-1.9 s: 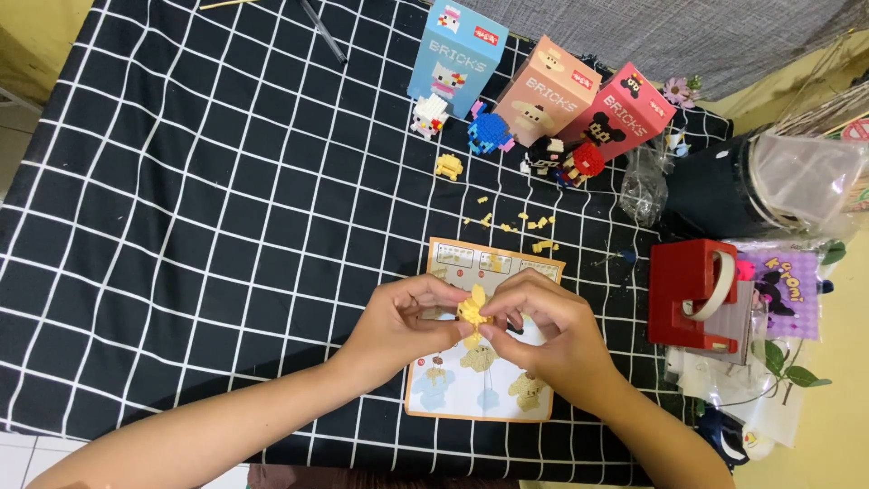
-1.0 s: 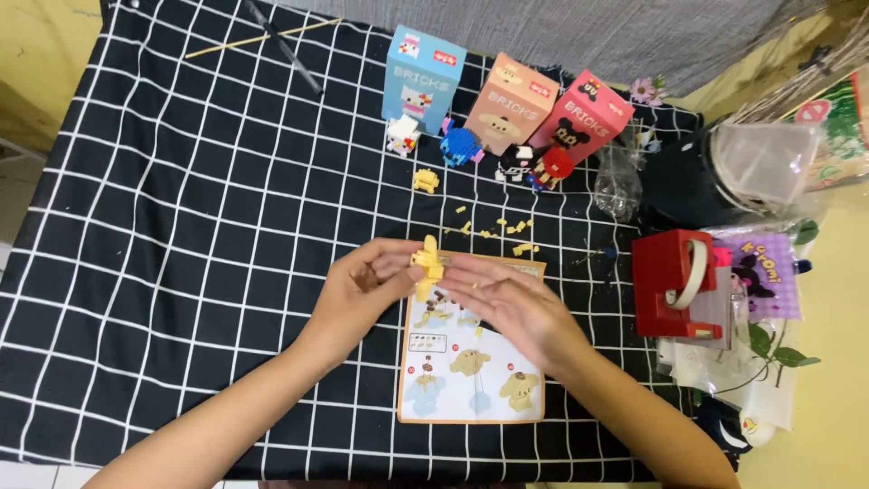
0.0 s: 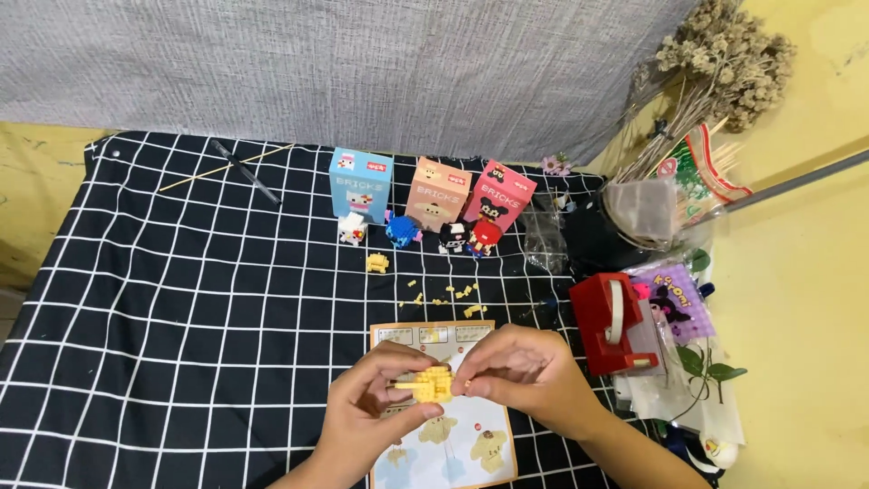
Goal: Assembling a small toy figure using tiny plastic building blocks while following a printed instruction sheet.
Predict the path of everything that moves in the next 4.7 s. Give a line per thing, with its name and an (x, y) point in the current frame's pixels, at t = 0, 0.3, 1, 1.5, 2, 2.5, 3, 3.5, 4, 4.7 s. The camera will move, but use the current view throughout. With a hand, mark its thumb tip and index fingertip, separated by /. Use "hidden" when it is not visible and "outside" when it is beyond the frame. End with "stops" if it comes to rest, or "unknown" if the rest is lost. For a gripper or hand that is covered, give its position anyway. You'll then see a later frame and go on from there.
yellow brick figure with long ears: (430, 386) (422, 386) (416, 377) (417, 382) (421, 378) (421, 374) (416, 370) (423, 376) (427, 368) (431, 370)
left hand: (440, 413)/(428, 364) (431, 418)/(418, 370) (429, 406)/(412, 368) (429, 410)/(416, 377) (429, 404)/(415, 370) (426, 399)/(416, 360) (423, 391)/(419, 354) (426, 400)/(426, 363) (426, 392)/(413, 364) (423, 394)/(421, 368)
right hand: (467, 391)/(470, 370) (465, 390)/(464, 370) (434, 397)/(445, 365) (433, 403)/(440, 363) (433, 394)/(437, 375) (443, 383)/(431, 377) (435, 379)/(427, 364) (430, 388)/(433, 327) (430, 379)/(430, 355) (427, 383)/(419, 363)

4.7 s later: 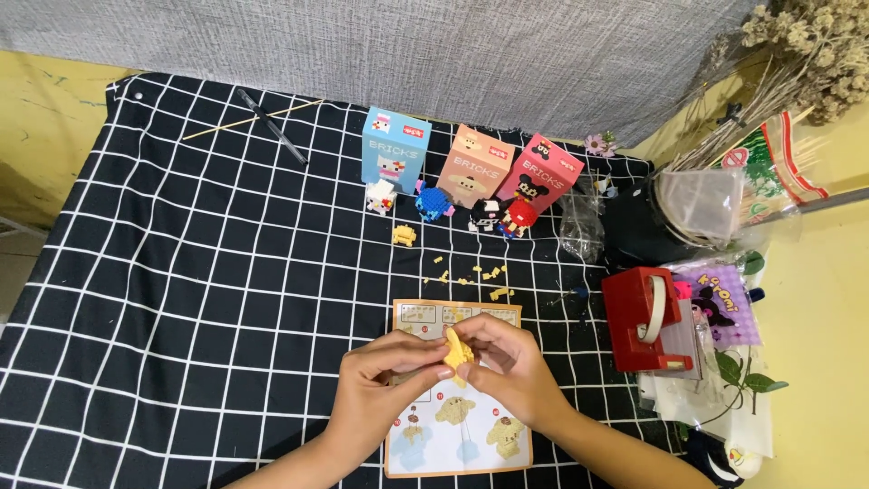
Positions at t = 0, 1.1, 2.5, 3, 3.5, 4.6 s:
left hand: (448, 377)/(449, 350) (433, 361)/(437, 316) (450, 388)/(452, 347) (449, 387)/(451, 349) (450, 388)/(452, 348) (442, 384)/(444, 341)
right hand: (453, 366)/(445, 344) (456, 361)/(442, 327) (473, 376)/(463, 351) (474, 372)/(463, 349) (473, 371)/(462, 350) (469, 375)/(474, 377)

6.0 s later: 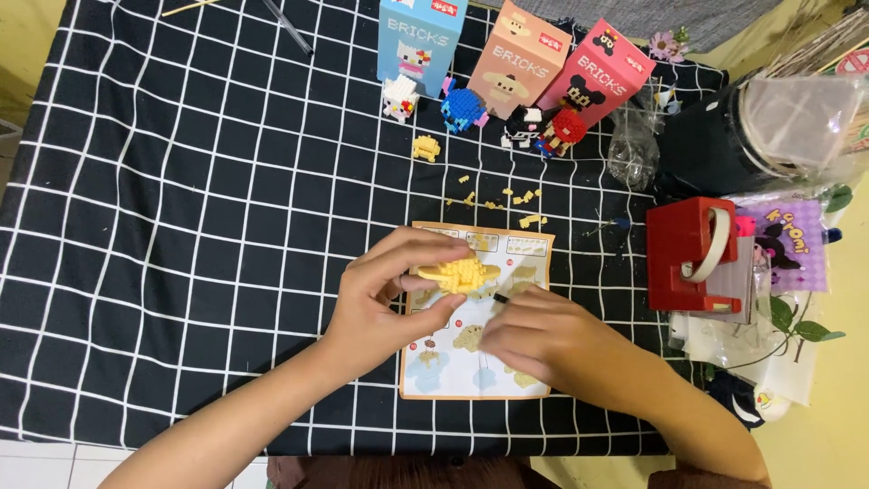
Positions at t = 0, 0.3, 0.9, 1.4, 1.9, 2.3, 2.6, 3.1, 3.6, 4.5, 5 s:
yellow brick figure with long ears: (460, 274) (477, 304) (476, 307) (476, 314) (490, 327) (486, 339) (485, 343) (484, 336) (488, 333) (479, 321) (476, 322)
left hand: (461, 299)/(466, 255) (479, 329)/(485, 281) (483, 335)/(486, 288) (482, 335)/(490, 292) (483, 347)/(504, 319) (481, 364)/(495, 324) (482, 372)/(495, 328) (487, 363)/(493, 324) (490, 358)/(490, 323) (476, 355)/(474, 304) (475, 350)/(471, 304)
right hand: (490, 357)/(481, 352) (502, 335)/(502, 322) (499, 331)/(494, 319) (499, 330)/(495, 295) (505, 349)/(509, 289) (500, 349)/(486, 292) (495, 349)/(480, 287) (494, 349)/(478, 276) (490, 352)/(483, 264) (614, 292)/(591, 295) (611, 303)/(596, 310)

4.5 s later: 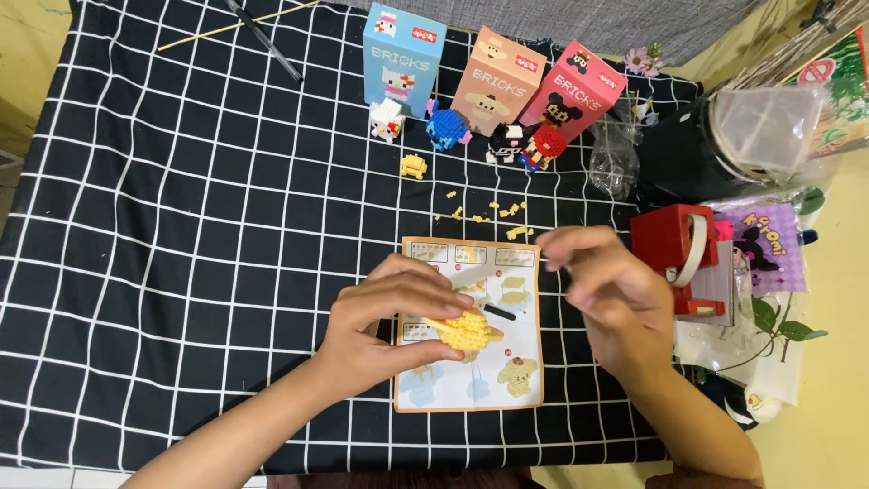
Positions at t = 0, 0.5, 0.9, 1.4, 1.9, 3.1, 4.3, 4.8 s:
yellow brick figure with long ears: (464, 330) (462, 330) (463, 327) (465, 318) (475, 309) (471, 308) (475, 292) (465, 291)
left hand: (463, 363)/(459, 314) (462, 358)/(455, 314) (466, 353)/(462, 307) (466, 353)/(446, 306) (469, 351)/(469, 339) (461, 337)/(460, 333) (421, 282)/(437, 243) (449, 306)/(454, 273)
right hand: (591, 297)/(569, 301) (592, 308)/(578, 316) (559, 300)/(541, 303) (473, 351)/(467, 294) (478, 340)/(477, 287) (469, 335)/(468, 284) (475, 316)/(481, 275) (481, 301)/(480, 279)

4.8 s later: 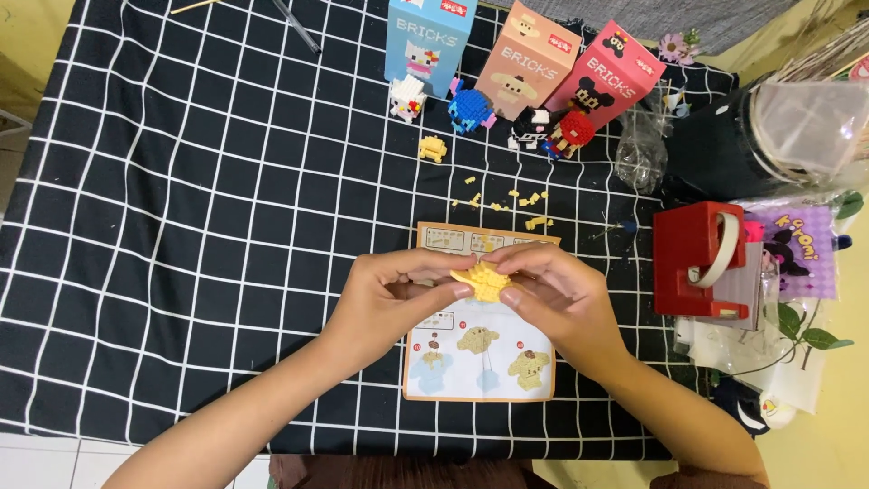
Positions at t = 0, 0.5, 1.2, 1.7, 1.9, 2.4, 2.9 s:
yellow brick figure with long ears: (485, 281) (487, 281) (459, 268) (455, 260) (452, 256) (425, 234) (419, 231)
left hand: (468, 296)/(475, 263) (474, 298)/(479, 264) (466, 291)/(467, 246) (464, 280)/(462, 236) (459, 276)/(459, 235) (428, 249)/(425, 219) (419, 242)/(418, 216)
right hand: (500, 292)/(500, 270) (490, 297)/(503, 268) (558, 261)/(547, 276) (566, 257)/(550, 271) (537, 253)/(533, 267) (512, 253)/(503, 255) (460, 296)/(458, 296)

